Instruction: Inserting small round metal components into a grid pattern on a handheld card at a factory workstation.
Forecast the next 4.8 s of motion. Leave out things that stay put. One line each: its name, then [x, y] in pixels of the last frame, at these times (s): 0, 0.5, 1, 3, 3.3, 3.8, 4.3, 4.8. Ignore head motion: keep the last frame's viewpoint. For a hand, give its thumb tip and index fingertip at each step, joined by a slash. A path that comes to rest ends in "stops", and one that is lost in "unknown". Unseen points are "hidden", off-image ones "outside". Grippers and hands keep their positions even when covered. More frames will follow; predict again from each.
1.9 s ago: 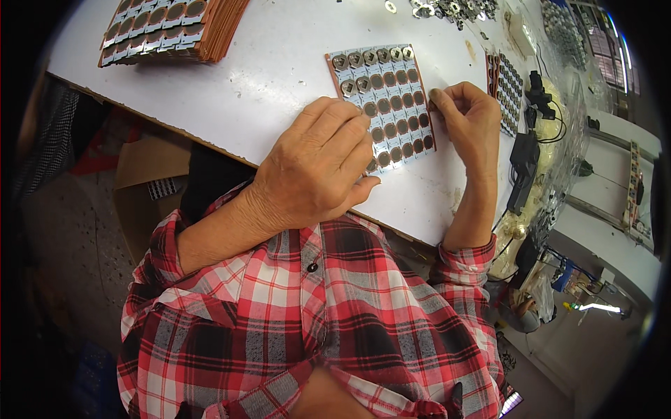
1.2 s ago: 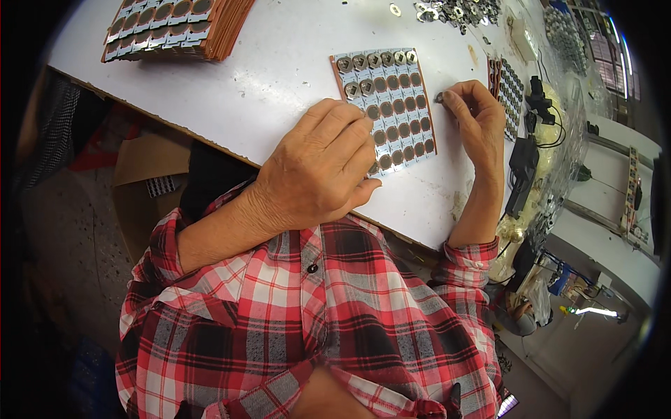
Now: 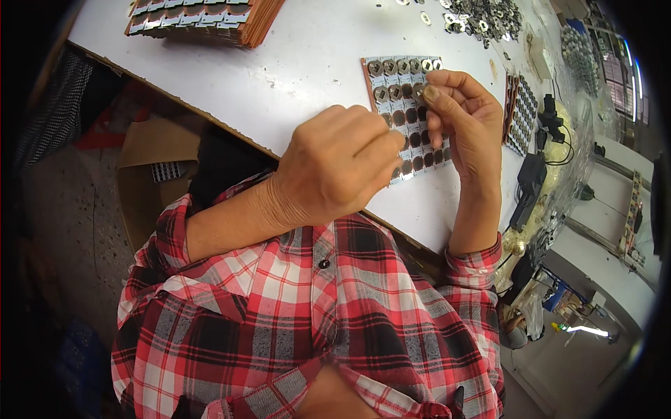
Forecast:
small round metal disc: [421, 92] [414, 104] [412, 92] [409, 84] stops
small round metal disc: hidden hidden hidden [462, 76] [459, 80] [424, 83] stops
left hand: [384, 158]/[390, 140] [384, 189]/[394, 150] [385, 188]/[399, 145] [387, 182]/[399, 143] stops
right hand: [427, 89]/[426, 75] [423, 102]/[420, 89] [418, 90]/[416, 79] [465, 79]/[463, 70] [460, 77]/[452, 68] [428, 83]/[426, 73] [421, 87]/[420, 75] [421, 90]/[419, 76]

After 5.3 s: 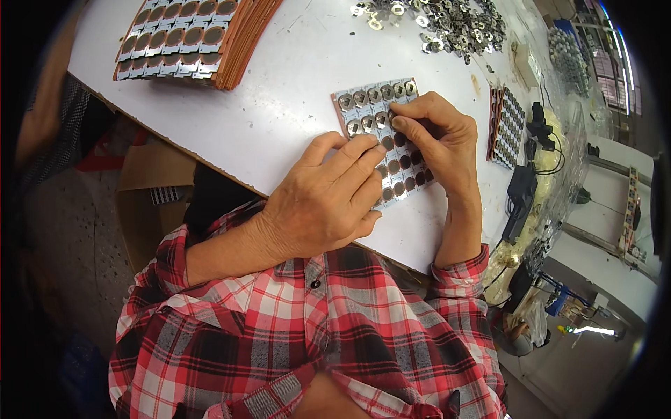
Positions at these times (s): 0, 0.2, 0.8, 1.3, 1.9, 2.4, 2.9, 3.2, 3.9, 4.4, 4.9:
small round metal disc: hidden hidden hidden hidden [449, 86] [445, 97] [431, 98] [401, 104] stops
left hand: [368, 211]/[371, 177] [368, 210]/[373, 176] [363, 205]/[371, 169] [367, 205]/[369, 170] [360, 204]/[369, 168] [358, 203]/[366, 168] [360, 204]/[368, 168] [361, 204]/[369, 168] [363, 204]/[385, 162] stops
right hand: [397, 122]/[394, 108] [400, 118]/[400, 103] [402, 109]/[401, 97] [450, 70]/[447, 67] [460, 77]/[448, 80] [460, 101]/[459, 93] [436, 100]/[427, 94] [407, 106]/[407, 94] [408, 108]/[403, 96] [454, 119]/[455, 109] [443, 100]/[440, 86]

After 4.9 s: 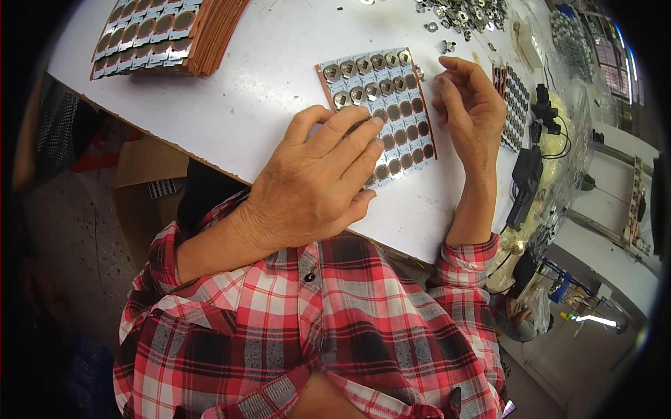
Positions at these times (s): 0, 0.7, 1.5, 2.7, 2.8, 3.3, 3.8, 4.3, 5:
small round metal disc: [439, 82] [440, 86] [421, 87] [408, 75] stops
small round metal disc: hidden hidden hidden [449, 45] [449, 45] [454, 69] [450, 71] [418, 98] [355, 117]
left hand: [357, 191]/[378, 145] [358, 191]/[367, 149] [357, 193]/[369, 150] [357, 188]/[370, 144] [358, 186]/[372, 142] [360, 185]/[365, 145] [358, 183]/[367, 147] [357, 184]/[365, 154] [352, 188]/[360, 170]
right hand: [441, 79]/[438, 64] [446, 92]/[446, 85] [429, 80]/[423, 77] [426, 73]/[426, 58] [448, 65]/[451, 49] [468, 70]/[463, 62] [452, 69]/[458, 70] [428, 88]/[422, 83] [369, 118]/[367, 104]

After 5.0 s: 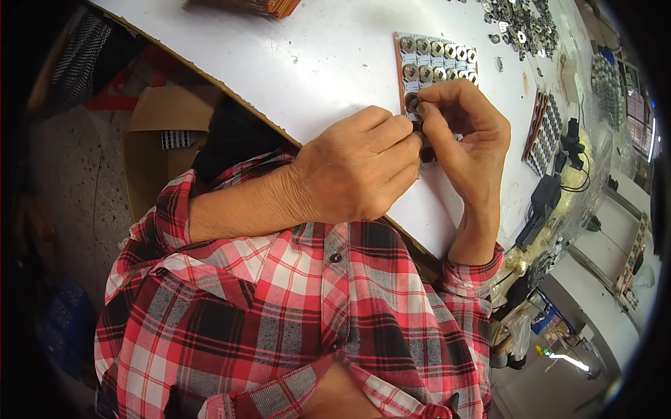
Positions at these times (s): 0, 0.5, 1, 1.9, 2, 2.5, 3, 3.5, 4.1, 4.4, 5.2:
small round metal disc: [499, 64] [499, 64] [499, 64] [498, 83] [495, 84] [431, 101] stops
small round metal disc: hidden hidden [495, 38] [495, 38] [495, 38] [495, 38] [495, 38] [495, 38] [494, 77] [489, 95] [442, 104]
left hand: [391, 173]/[405, 156] [396, 174]/[407, 156] [399, 167]/[405, 154] [398, 169]/[410, 151] [400, 165]/[402, 155] [396, 171]/[406, 154] [394, 170]/[406, 153] [397, 169]/[411, 151] [404, 163]/[406, 152] [403, 163]/[407, 152] [398, 170]/[414, 150]
right hand: [423, 107]/[424, 94] [425, 106]/[423, 101] [487, 74]/[487, 64] [500, 80]/[502, 77] [494, 84]/[496, 75] [437, 98]/[436, 86] [431, 102]/[433, 96] [436, 97]/[433, 88] [502, 84]/[497, 70] [506, 96]/[505, 81] [447, 102]/[445, 86]

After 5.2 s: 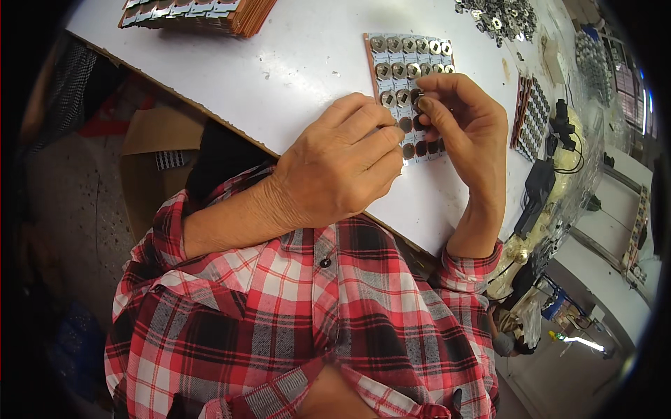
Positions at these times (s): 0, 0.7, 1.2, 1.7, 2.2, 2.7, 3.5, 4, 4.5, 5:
small round metal disc: [418, 101] [421, 98] [417, 98] [416, 96] [405, 102] stops
bunch of small metal discs: hidden hidden hidden hidden [482, 15] [470, 38] [471, 62] [477, 51] [466, 50] [466, 50]
left hand: [382, 171]/[394, 150] [381, 173]/[392, 152] [382, 173]/[392, 153] [381, 171]/[392, 152] [379, 172]/[384, 154] [378, 174]/[379, 157] [378, 163]/[369, 160] [383, 165]/[390, 139] [380, 163]/[384, 140] [380, 175]/[393, 144]
right hand: [423, 98]/[420, 82] [426, 94]/[424, 87] [422, 100]/[423, 91] [419, 102]/[418, 91] [427, 35]/[431, 10] [482, 41]/[485, 44] [467, 71]/[476, 46] [470, 53]/[479, 38] [506, 74]/[505, 58] [461, 98]/[457, 81]

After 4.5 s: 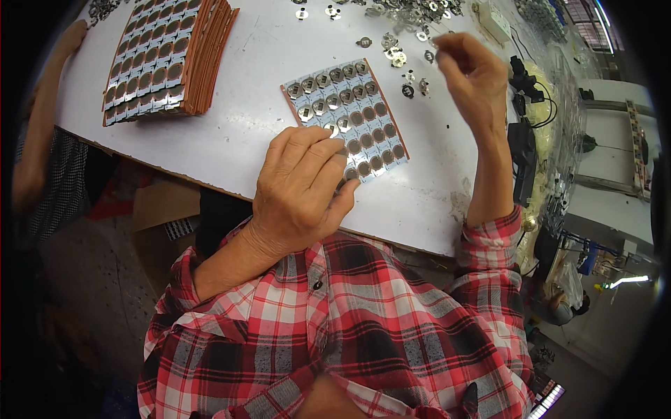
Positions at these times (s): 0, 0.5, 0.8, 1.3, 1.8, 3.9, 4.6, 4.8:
small round metal disc: [408, 91] [404, 97] [371, 114] [367, 119] stops
small round metal disc: [425, 87] [425, 87] [425, 87] [425, 87] [425, 87] [399, 111] [412, 106] [422, 107]
left hand: [347, 182]/[341, 161] [352, 193]/[350, 162] [354, 200]/[354, 163] [350, 197]/[351, 162] [353, 193]/[356, 159] unknown
right hand: [440, 56]/[434, 42] [405, 97]/[396, 84] [376, 109]/[368, 102] [375, 118]/[370, 110] [373, 119]/[368, 112] [408, 109]/[403, 99] [413, 105]/[419, 107] [427, 109]/[430, 110]

